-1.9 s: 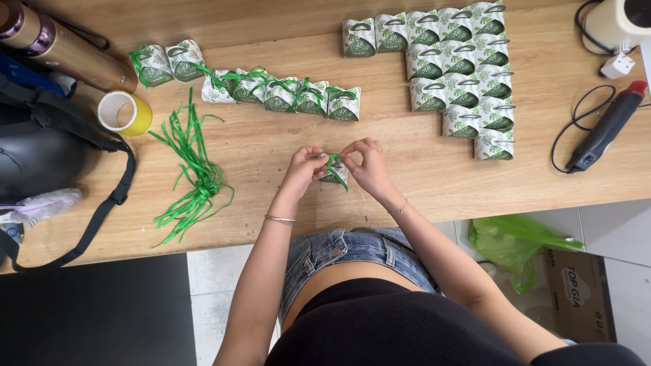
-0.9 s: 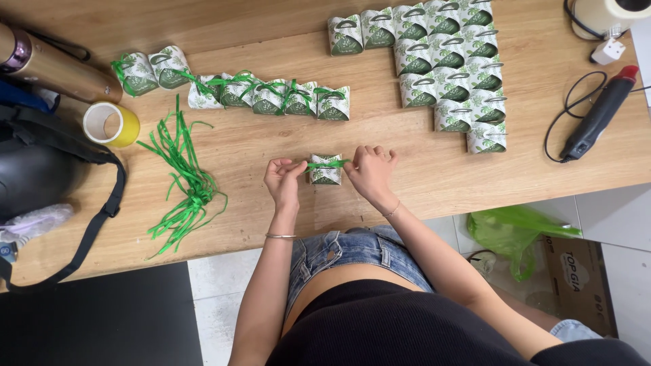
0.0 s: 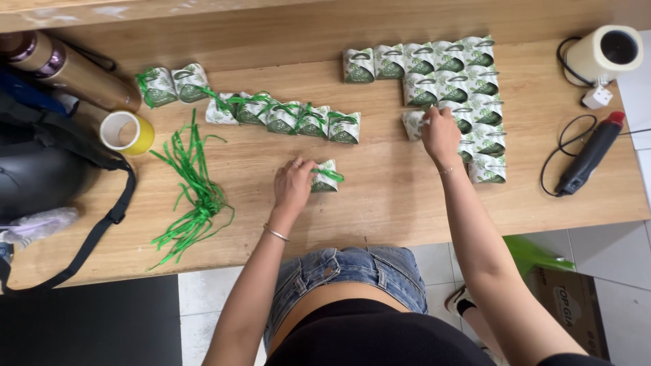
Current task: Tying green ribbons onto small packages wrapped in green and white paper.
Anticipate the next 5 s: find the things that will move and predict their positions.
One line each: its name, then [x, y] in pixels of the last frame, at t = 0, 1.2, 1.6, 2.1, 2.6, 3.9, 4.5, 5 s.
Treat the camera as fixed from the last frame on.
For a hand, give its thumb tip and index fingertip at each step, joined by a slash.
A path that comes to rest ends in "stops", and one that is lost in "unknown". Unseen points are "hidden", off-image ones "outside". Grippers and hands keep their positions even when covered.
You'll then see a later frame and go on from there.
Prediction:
green and white paper package: [323, 177] [257, 151] stops
green and white paper package: [415, 125] [283, 189] [274, 193] [274, 193] [274, 193] [293, 199] [304, 203] [298, 204]
green ribbon: [327, 173] [254, 146] stops
green ribbon: hidden hidden hidden [289, 202] [315, 212] [304, 239] [320, 230] [309, 193]
left hand: [315, 173]/[315, 169] [255, 222]/[241, 215] [264, 209]/[258, 208] [279, 224]/[273, 223] [283, 239]/[279, 236] [297, 194]/[292, 189] [309, 195]/[306, 202] [282, 168]/[284, 167]
right hand: [427, 125]/[426, 116] [307, 182]/[308, 178] [268, 208]/[267, 205] [304, 181]/[299, 175] [367, 164]/[367, 155] [313, 200]/[312, 201] [313, 209]/[309, 203] [333, 203]/[326, 197]

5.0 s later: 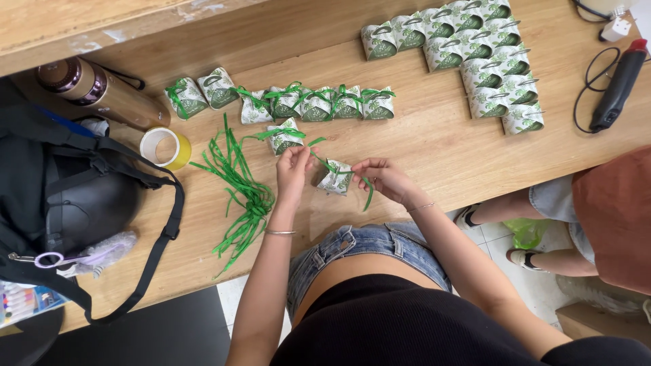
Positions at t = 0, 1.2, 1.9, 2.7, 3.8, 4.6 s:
green ribbon: [337, 170] [341, 172] [335, 165] [329, 168] [335, 170] [329, 146]
left hand: [305, 150]/[307, 149] [297, 161]/[297, 163] [323, 148]/[323, 145] [317, 150]/[316, 144] [315, 149]/[314, 145] [327, 138]/[328, 134]
right hand: [362, 174]/[354, 170] [378, 171]/[362, 163] [352, 142]/[346, 146] [345, 160]/[343, 158] [359, 184]/[356, 180] [336, 144]/[331, 146]

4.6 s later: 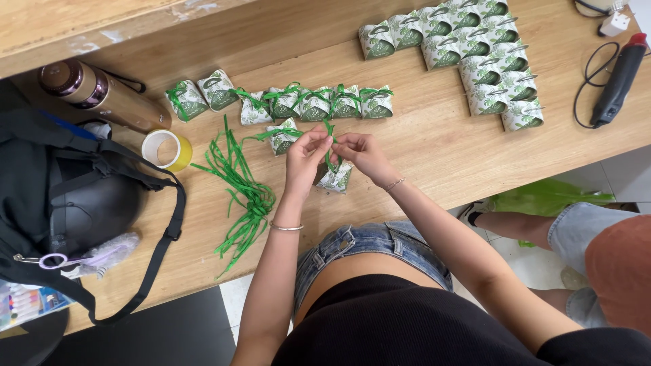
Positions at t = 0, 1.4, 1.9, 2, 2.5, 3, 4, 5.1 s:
green and white paper package: [335, 177] [332, 180] [333, 179] [333, 179] [332, 178] [327, 161] [328, 178] [330, 181]
green ribbon: [330, 147] [332, 162] [331, 166] [330, 165] [331, 172] [328, 157] [324, 164] [332, 165]
left hand: [328, 140]/[328, 136] [325, 151]/[321, 148] [324, 157]/[316, 154] [310, 156]/[303, 152] [274, 173]/[264, 176] [295, 168]/[280, 156] [313, 152]/[320, 155] [332, 167]/[329, 164]
right hand: [336, 146]/[331, 148] [336, 164]/[337, 162] [341, 166]/[346, 172] [353, 164]/[357, 171] [395, 163]/[404, 169] [374, 147]/[379, 137] [335, 154]/[333, 157] [333, 166]/[333, 159]

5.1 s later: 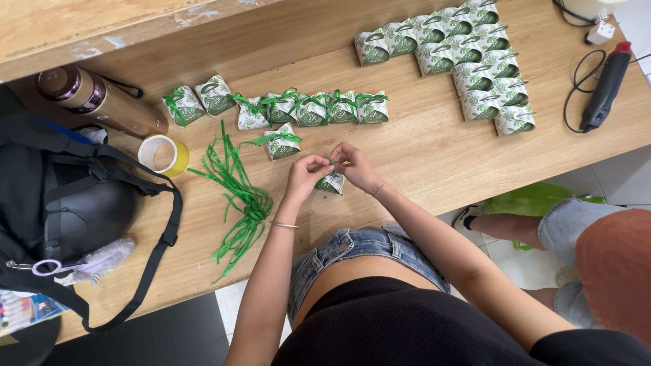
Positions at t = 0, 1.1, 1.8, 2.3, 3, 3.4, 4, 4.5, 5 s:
green and white paper package: [330, 181] [331, 180] [330, 181] [331, 182] [328, 176] [330, 175] [332, 175] [326, 172] [309, 174]
green and white paper package: [372, 109] [372, 109] [372, 109] [372, 109] [372, 109] [372, 109] [370, 104] [367, 107] [358, 150]
green ribbon: [332, 165] [334, 168] [331, 169] [325, 169] [328, 171] [331, 171] [332, 169] [325, 171] [304, 169]
left hand: [331, 168]/[329, 164] [328, 163]/[323, 163] [327, 164]/[321, 162] [321, 165]/[318, 163] [314, 169]/[308, 165] [312, 165]/[305, 165] [327, 176]/[332, 152] [323, 179]/[323, 175] [304, 177]/[297, 176]
right hand: [332, 166]/[332, 160] [335, 164]/[329, 157] [332, 169]/[331, 166] [332, 173]/[334, 174] [347, 173]/[355, 177] [348, 174]/[356, 175] [380, 102]/[380, 86] [374, 114]/[375, 108] [363, 144]/[361, 137]

